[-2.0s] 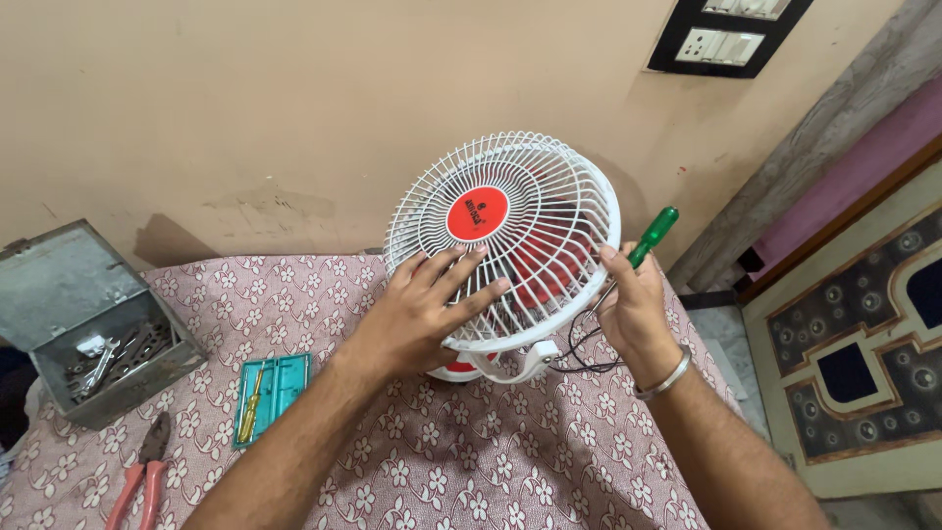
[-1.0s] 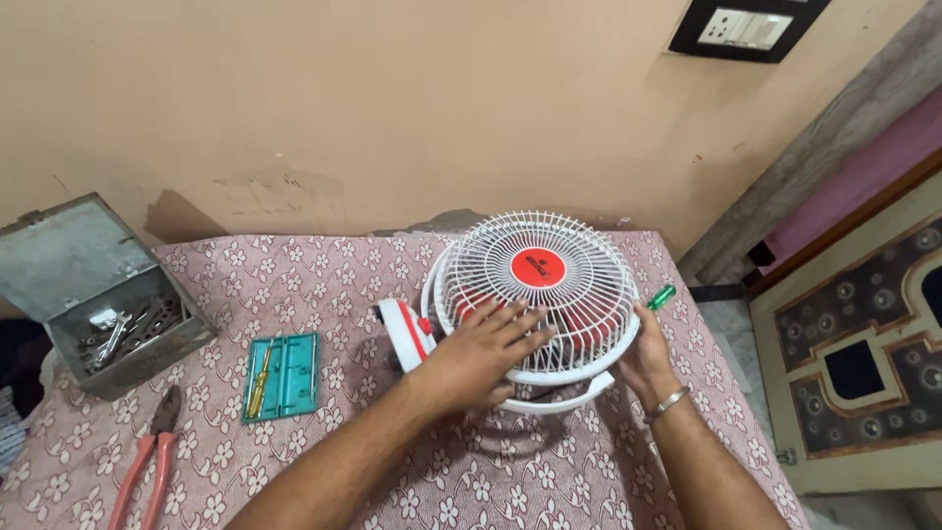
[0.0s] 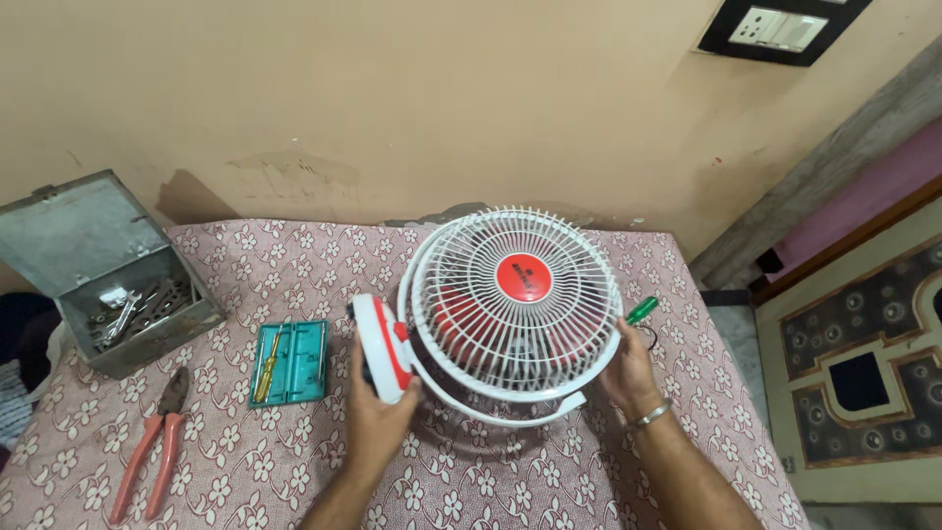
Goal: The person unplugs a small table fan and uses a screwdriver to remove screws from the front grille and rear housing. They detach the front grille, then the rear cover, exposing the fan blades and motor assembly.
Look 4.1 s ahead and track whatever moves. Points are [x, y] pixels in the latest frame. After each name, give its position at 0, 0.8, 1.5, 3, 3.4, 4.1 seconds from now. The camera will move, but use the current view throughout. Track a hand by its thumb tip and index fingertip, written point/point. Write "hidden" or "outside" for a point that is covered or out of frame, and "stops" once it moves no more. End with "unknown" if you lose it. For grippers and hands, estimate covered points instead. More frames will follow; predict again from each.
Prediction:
white and red table fan: [496, 321] [430, 323] [433, 310] [442, 277] stops
white front grille with red badge: [520, 291] [452, 294] [453, 272] [461, 242] stops
green-handled screwdriver: [631, 319] [572, 327] [604, 305] [567, 274] [542, 293] [485, 291]
left hand: [415, 382]/[357, 331] [385, 364]/[315, 319] [494, 349]/[472, 277] [489, 329]/[498, 268] [479, 307]/[490, 269] [446, 323]/[446, 252]
right hand: [618, 316]/[590, 305] [575, 319]/[560, 331] [590, 299]/[577, 303] [557, 276]/[549, 273] [533, 297]/[535, 277] [478, 301]/[489, 287]

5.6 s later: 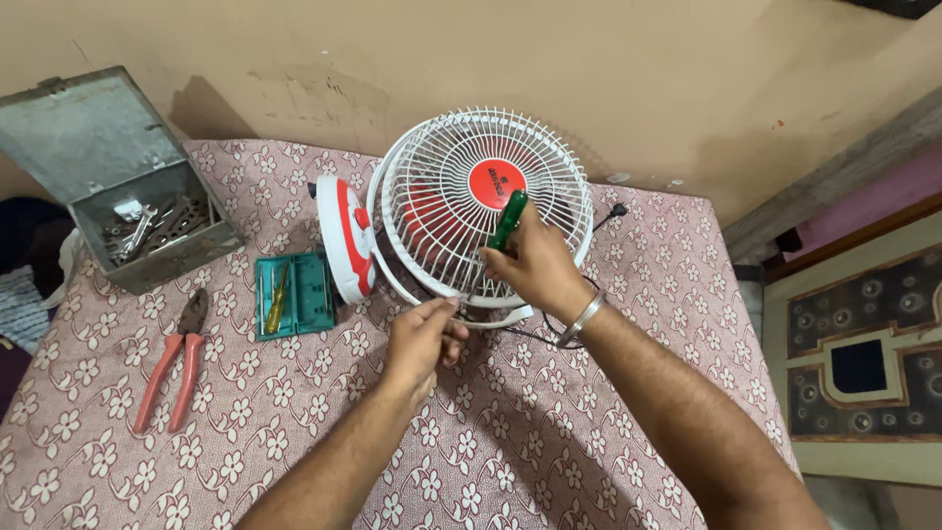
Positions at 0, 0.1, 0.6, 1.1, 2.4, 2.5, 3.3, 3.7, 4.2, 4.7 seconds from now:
green-handled screwdriver: [497, 243] [497, 243] [483, 261] [483, 254] [493, 366] [499, 360] [515, 244] [494, 231] [479, 244] [499, 222]
left hand: [453, 305]/[463, 305] [456, 301]/[468, 309] [458, 299]/[466, 316] [458, 300]/[468, 317] [463, 292]/[468, 311] [464, 290]/[469, 310] [463, 287]/[468, 311] [460, 293]/[474, 299] [462, 290]/[475, 299] [454, 288]/[467, 297]
right hand: [486, 250]/[512, 221] [485, 250]/[512, 219] [475, 269]/[497, 246] [474, 261]/[496, 222] [481, 340]/[479, 332] [478, 345]/[478, 336] [498, 257]/[558, 184] [490, 247]/[497, 173] [471, 230]/[469, 198] [504, 200]/[501, 161]

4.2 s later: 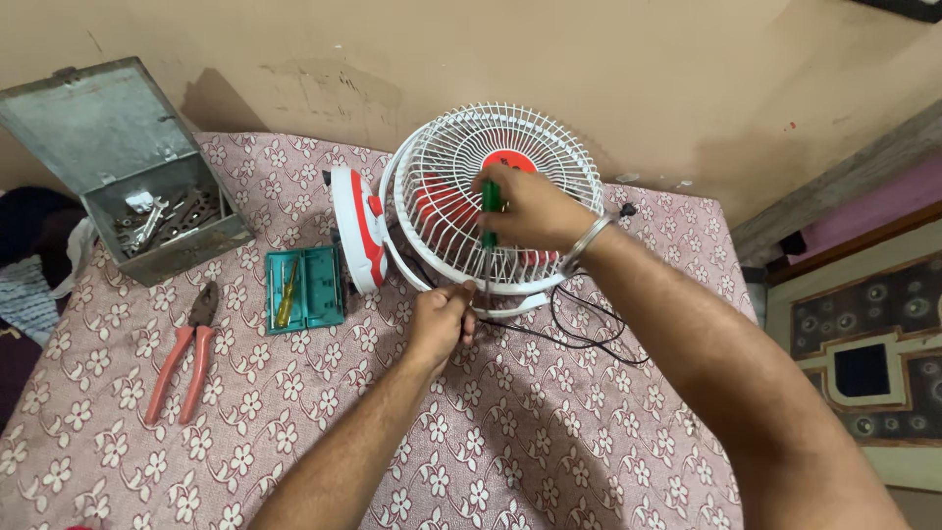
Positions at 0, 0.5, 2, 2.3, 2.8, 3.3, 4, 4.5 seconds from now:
green-handled screwdriver: [489, 238] [510, 216] [499, 215] [495, 219] [496, 219] [492, 248] [526, 253] [546, 267]
left hand: [469, 285]/[482, 294] [461, 283]/[474, 292] [466, 278]/[476, 292] [470, 279]/[473, 303] [469, 287]/[477, 300] [468, 288]/[476, 304] [468, 289]/[475, 312] [469, 287]/[472, 311]
right hand: [480, 225]/[479, 192] [515, 194]/[512, 155] [497, 194]/[499, 153] [490, 200]/[491, 164] [486, 219]/[495, 172] [478, 249]/[492, 211] [520, 253]/[544, 229] [539, 263]/[568, 246]

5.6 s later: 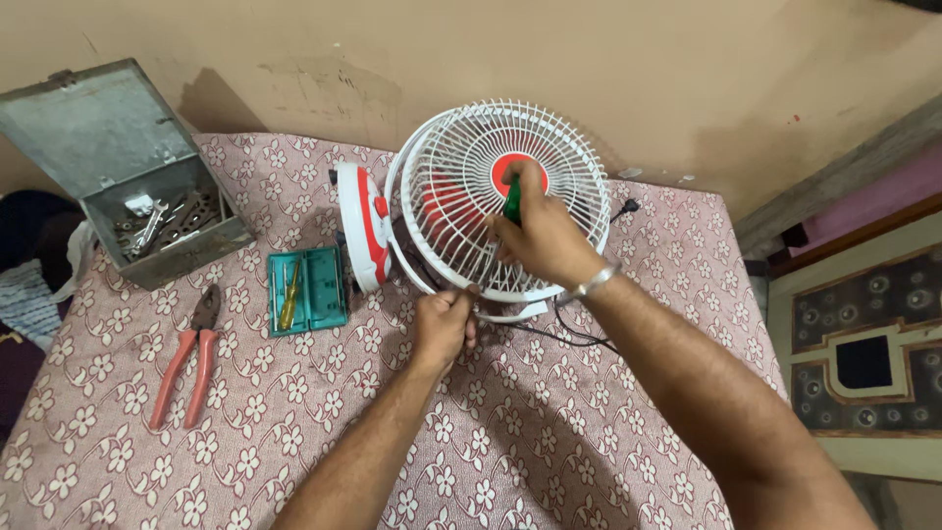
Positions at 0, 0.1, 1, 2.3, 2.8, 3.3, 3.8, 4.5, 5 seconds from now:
green-handled screwdriver: [508, 219] [509, 219] [502, 331] [519, 357] [652, 325] [575, 303] [560, 300] [553, 303] [549, 301]
left hand: [473, 291]/[483, 307] [474, 291]/[480, 312] [472, 293]/[478, 315] [470, 270]/[473, 296] [439, 263]/[442, 286] [433, 258]/[438, 283] [572, 267]/[563, 203] [576, 248]/[564, 198] [577, 245]/[561, 199]
right hand: [492, 217]/[509, 182] [493, 219]/[508, 185] [484, 326]/[494, 327] [502, 356]/[508, 363] [641, 315]/[646, 308] [560, 278]/[557, 290] [553, 278]/[546, 284] [557, 277]/[551, 286] [556, 275]/[541, 284]

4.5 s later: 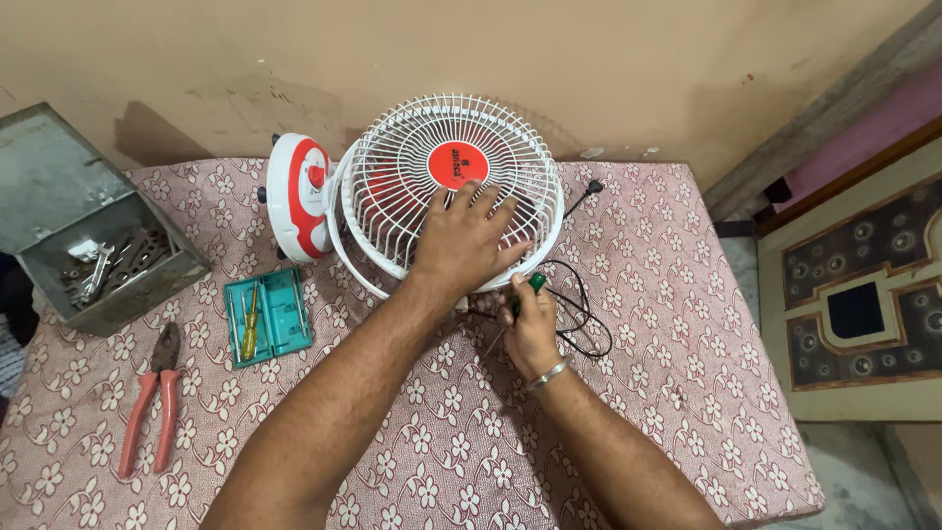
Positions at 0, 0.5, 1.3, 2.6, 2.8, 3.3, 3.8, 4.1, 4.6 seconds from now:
white front grille with red badge: [456, 178] [457, 176] [459, 178] [455, 178] [474, 143] [466, 171] [461, 181] stops
green-handled screwdriver: [518, 303] [515, 301] [520, 301] [524, 299] [530, 295] [541, 294] [549, 286] [551, 287] [565, 259]
left hand: [528, 247]/[510, 197] [528, 244]/[507, 199] [521, 237]/[496, 197] [507, 245]/[537, 228] [492, 206]/[507, 202] [510, 243]/[530, 209] [497, 274]/[509, 260] [499, 279]/[511, 251] [364, 262]/[305, 246]
right hand: [519, 276]/[514, 286] [517, 275]/[505, 285] [513, 273]/[512, 278] [509, 277]/[516, 265] [506, 277]/[518, 264] [539, 257]/[535, 254] [541, 248]/[533, 253] [549, 248]/[541, 258] [566, 205]/[555, 215]

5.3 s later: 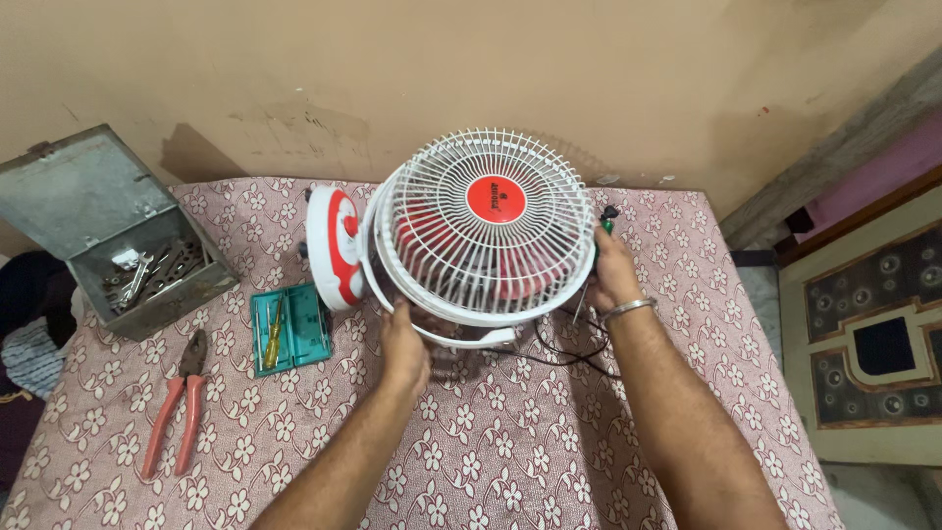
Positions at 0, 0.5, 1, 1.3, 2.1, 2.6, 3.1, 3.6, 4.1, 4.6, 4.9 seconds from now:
white front grille with red badge: [493, 212] [502, 214] [501, 213] [501, 213] [501, 213] [501, 213] [503, 212] [510, 186] [509, 186] [498, 209] [496, 209]
green-handled screwdriver: [598, 256] [608, 268] [591, 205] [618, 220] [646, 282] [548, 355] [531, 358] stops
left hand: [398, 300]/[414, 295] [395, 311]/[411, 308] [430, 326]/[405, 321] [460, 297]/[430, 245] [462, 302]/[432, 236] [476, 311]/[443, 219] [432, 214]/[383, 185] [444, 199]/[387, 164] [445, 200]/[386, 164] [448, 220]/[389, 188] [442, 217]/[385, 186]
right hand: [595, 225]/[578, 230] [618, 217]/[599, 227] [590, 204]/[589, 189] [613, 227]/[618, 219] [660, 266]/[683, 259] [559, 331]/[569, 320] [596, 215]/[611, 202] [606, 194]/[618, 172] [603, 191]/[617, 172] [574, 213]/[591, 195] [600, 205]/[615, 190]

